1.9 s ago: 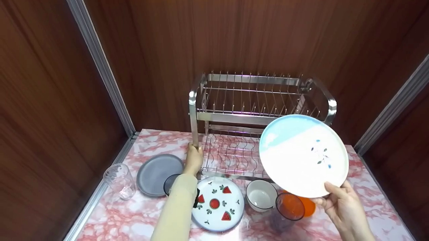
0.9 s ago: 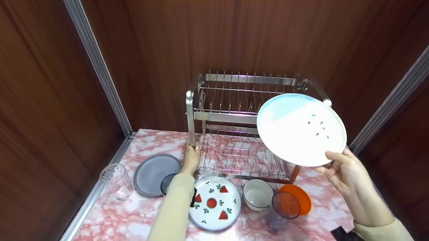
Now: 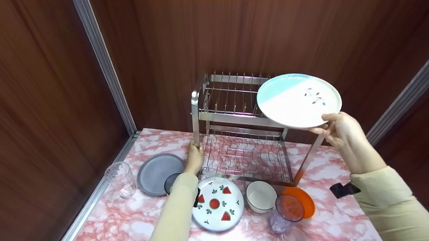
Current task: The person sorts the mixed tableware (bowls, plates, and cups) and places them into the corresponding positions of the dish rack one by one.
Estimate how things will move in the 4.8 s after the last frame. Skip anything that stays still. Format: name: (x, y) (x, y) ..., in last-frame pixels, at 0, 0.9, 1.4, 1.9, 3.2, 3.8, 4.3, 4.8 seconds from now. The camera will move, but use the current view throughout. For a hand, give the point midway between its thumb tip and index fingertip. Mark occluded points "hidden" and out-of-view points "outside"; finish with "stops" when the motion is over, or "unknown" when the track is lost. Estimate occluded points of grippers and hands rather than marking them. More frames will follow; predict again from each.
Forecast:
blue and white plate with leaf sprig: (299, 101) (326, 83) (332, 78) (331, 75) (313, 84) stops
right hand: (327, 109) (349, 94) (352, 91) (350, 86) (334, 86) (335, 88) (334, 90) (330, 90)

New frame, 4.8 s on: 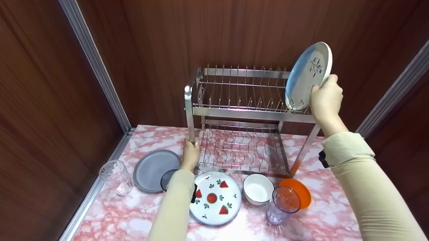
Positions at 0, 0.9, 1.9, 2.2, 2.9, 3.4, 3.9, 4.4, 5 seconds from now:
left hand: (198, 138) (199, 139) (198, 138) (199, 138) (199, 138) (199, 139) (210, 169) (213, 203) (197, 210)
right hand: (325, 81) (321, 94) (331, 121) (322, 133) (302, 140) (300, 143) stops

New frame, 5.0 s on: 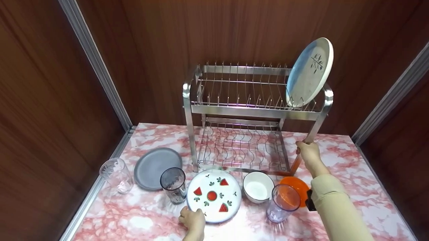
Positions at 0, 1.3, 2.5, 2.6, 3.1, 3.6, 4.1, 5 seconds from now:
watermelon pattern plate: (213, 195) (214, 194) (217, 193) (219, 190) (223, 182) (229, 173) (235, 170) (250, 167)
left hand: (197, 207) (198, 203) (201, 204) (201, 203) (204, 193) (211, 184) (216, 181) (229, 176)
right hand: (302, 142) (302, 142) (302, 143) (302, 143) (300, 142) (300, 143) (303, 150) (298, 159)

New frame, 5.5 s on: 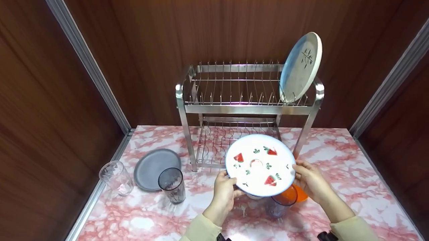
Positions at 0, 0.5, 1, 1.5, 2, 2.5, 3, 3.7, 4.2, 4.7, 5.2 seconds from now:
watermelon pattern plate: (259, 165) (266, 168) (268, 169) (271, 165) (275, 162) (279, 155) (283, 149) (283, 138) (282, 126) (279, 112) (275, 103)
left hand: (238, 173) (242, 174) (243, 172) (226, 159) (191, 147) (184, 142) (192, 139) (198, 137) (200, 139) stops
right hand: (294, 161) (296, 171) (299, 177) (302, 174) (306, 172) (311, 166) (317, 161) (318, 151) (318, 138) (315, 123) (311, 111)

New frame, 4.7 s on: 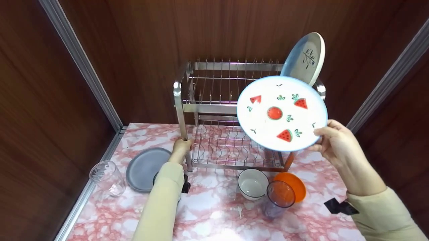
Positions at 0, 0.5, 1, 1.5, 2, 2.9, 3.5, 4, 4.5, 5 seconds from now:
watermelon pattern plate: (281, 113) (277, 104) (270, 91) (273, 79) (282, 66) (295, 53) (294, 55) (289, 62) (288, 63) (287, 67)
right hand: (318, 125) (314, 113) (304, 96) (307, 86) (315, 77) (324, 60) (324, 50) (316, 54) (307, 56) (304, 61)

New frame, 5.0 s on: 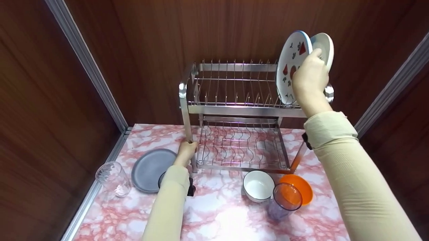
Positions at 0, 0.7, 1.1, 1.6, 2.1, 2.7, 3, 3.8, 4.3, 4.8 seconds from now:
left hand: (199, 143) (200, 144) (199, 143) (199, 144) (199, 144) (199, 144) (199, 143) (194, 141) (169, 144) (149, 175)
right hand: (311, 60) (312, 65) (313, 68) (311, 73) (321, 89) (319, 122) (310, 127) (306, 134) stops

